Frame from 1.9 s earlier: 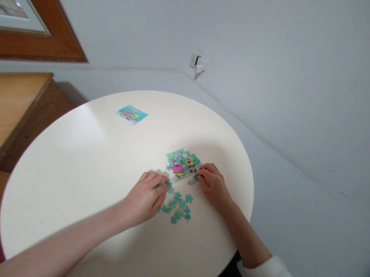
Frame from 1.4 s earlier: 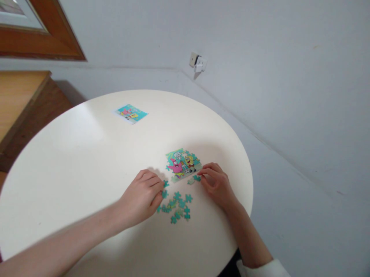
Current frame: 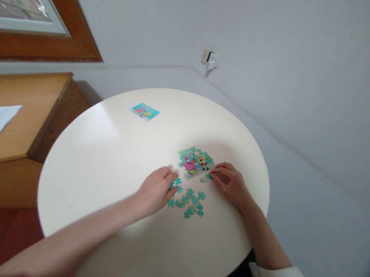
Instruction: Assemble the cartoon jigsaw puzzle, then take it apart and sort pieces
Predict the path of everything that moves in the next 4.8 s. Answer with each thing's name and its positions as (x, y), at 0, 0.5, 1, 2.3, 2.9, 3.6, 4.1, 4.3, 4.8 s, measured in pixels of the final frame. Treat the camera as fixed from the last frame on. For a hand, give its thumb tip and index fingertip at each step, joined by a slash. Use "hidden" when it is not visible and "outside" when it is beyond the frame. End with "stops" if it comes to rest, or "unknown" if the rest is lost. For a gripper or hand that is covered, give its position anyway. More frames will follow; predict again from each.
teal puzzle piece: (177, 182) (176, 183) (177, 179) (181, 168) (184, 165) stops
left hand: (174, 188)/(177, 179) (174, 184)/(175, 181) (174, 180)/(175, 182) (182, 170)/(183, 170) (186, 166)/(187, 169) (185, 166)/(187, 168) (186, 165)/(188, 166) (184, 165)/(190, 164) (181, 164)/(189, 166)
right hand: (213, 174)/(209, 174) (212, 174)/(209, 175) (212, 173)/(209, 175) (213, 171)/(213, 173) (216, 168)/(215, 171) stops

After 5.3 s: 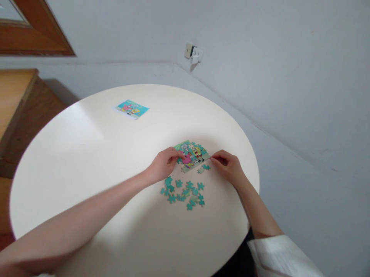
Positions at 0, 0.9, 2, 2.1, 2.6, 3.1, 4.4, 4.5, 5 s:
teal puzzle piece: (209, 158) (209, 158) (212, 152) (211, 151) (209, 148) (207, 146) (218, 145) (219, 146) (201, 149)
left hand: (175, 157)/(186, 160) (181, 160)/(181, 161) (184, 156)/(184, 157) (184, 156)/(184, 157) (185, 156)/(184, 158) (185, 156)/(184, 157) (183, 152)/(180, 155) (183, 152)/(179, 155) (178, 149)/(177, 153)
right hand: (211, 158)/(211, 161) (212, 158)/(211, 160) (212, 150)/(216, 156) (210, 152)/(215, 157) (208, 147)/(212, 151) (206, 146)/(211, 150) (217, 145)/(220, 145) (217, 145)/(219, 145) (200, 148)/(199, 148)

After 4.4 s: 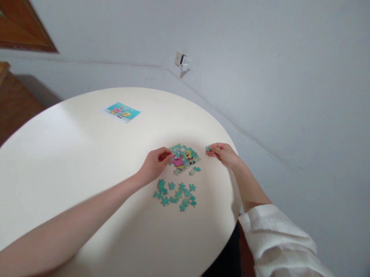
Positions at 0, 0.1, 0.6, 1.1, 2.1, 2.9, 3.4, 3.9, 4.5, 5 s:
teal puzzle piece: (208, 148) (208, 149) (192, 152) (164, 165) (164, 170) stops
left hand: (176, 155)/(173, 159) (176, 155)/(172, 159) (171, 153)/(170, 156) (163, 147)/(164, 151) (163, 148)/(164, 151) (163, 147)/(165, 151) (163, 147)/(164, 152) (163, 147)/(164, 152) (165, 158)/(165, 160) (165, 163)/(165, 164)
right hand: (206, 148)/(209, 149) (207, 148)/(208, 148) (191, 152)/(191, 151) (170, 168)/(161, 168) (168, 168)/(161, 170) (182, 170)/(180, 172) (172, 187)/(169, 186) (174, 185)/(170, 183) (177, 183)/(174, 179) (173, 186)/(172, 181)

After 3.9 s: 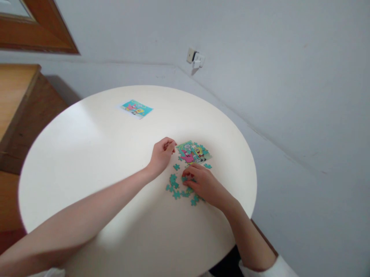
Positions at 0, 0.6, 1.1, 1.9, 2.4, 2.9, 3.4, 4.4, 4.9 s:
left hand: (175, 143)/(176, 147) (177, 154)/(176, 155) (177, 158)/(177, 160) (177, 160)/(177, 161) (177, 160)/(177, 162) (179, 169)/(179, 167) (178, 168)/(180, 167) (176, 166)/(179, 167) (176, 165)/(179, 167)
right hand: (185, 180)/(182, 178) (188, 178)/(185, 175) (184, 181)/(184, 176) (203, 174)/(199, 176) (197, 183)/(196, 181) (198, 183)/(197, 181) (201, 179)/(198, 179) (206, 185)/(203, 182) (206, 186)/(202, 185)

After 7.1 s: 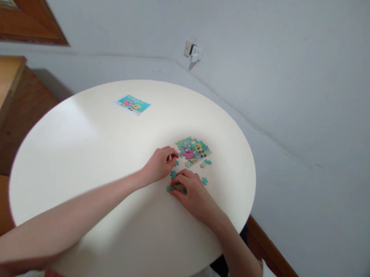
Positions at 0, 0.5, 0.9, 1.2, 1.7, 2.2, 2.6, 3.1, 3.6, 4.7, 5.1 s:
pale gray-green puzzle piece: (203, 165) (203, 165) (203, 165) (203, 165) (203, 165) (203, 165) (203, 165) (203, 164) (205, 166) (184, 164) (185, 163)
turquoise-green puzzle piece: (169, 189) (169, 189) (187, 162) (190, 156) (193, 160) (218, 175) (219, 177) hidden hidden hidden hidden
right hand: (171, 189)/(171, 189) (172, 189)/(172, 190) (188, 166)/(181, 160) (193, 157)/(187, 155) (196, 161)/(191, 159) (219, 174)/(215, 173) (218, 172)/(217, 172) (202, 165)/(202, 162) (203, 166)/(205, 166) (186, 166)/(182, 166) (189, 164)/(184, 165)

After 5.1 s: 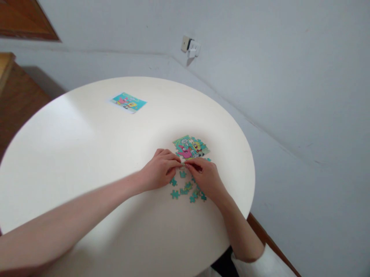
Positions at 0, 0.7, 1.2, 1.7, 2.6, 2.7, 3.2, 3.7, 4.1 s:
left hand: (173, 168)/(184, 169) (174, 170)/(184, 171) (172, 173)/(184, 171) (172, 178)/(184, 172) (170, 178)/(185, 174) (171, 179)/(185, 173) stops

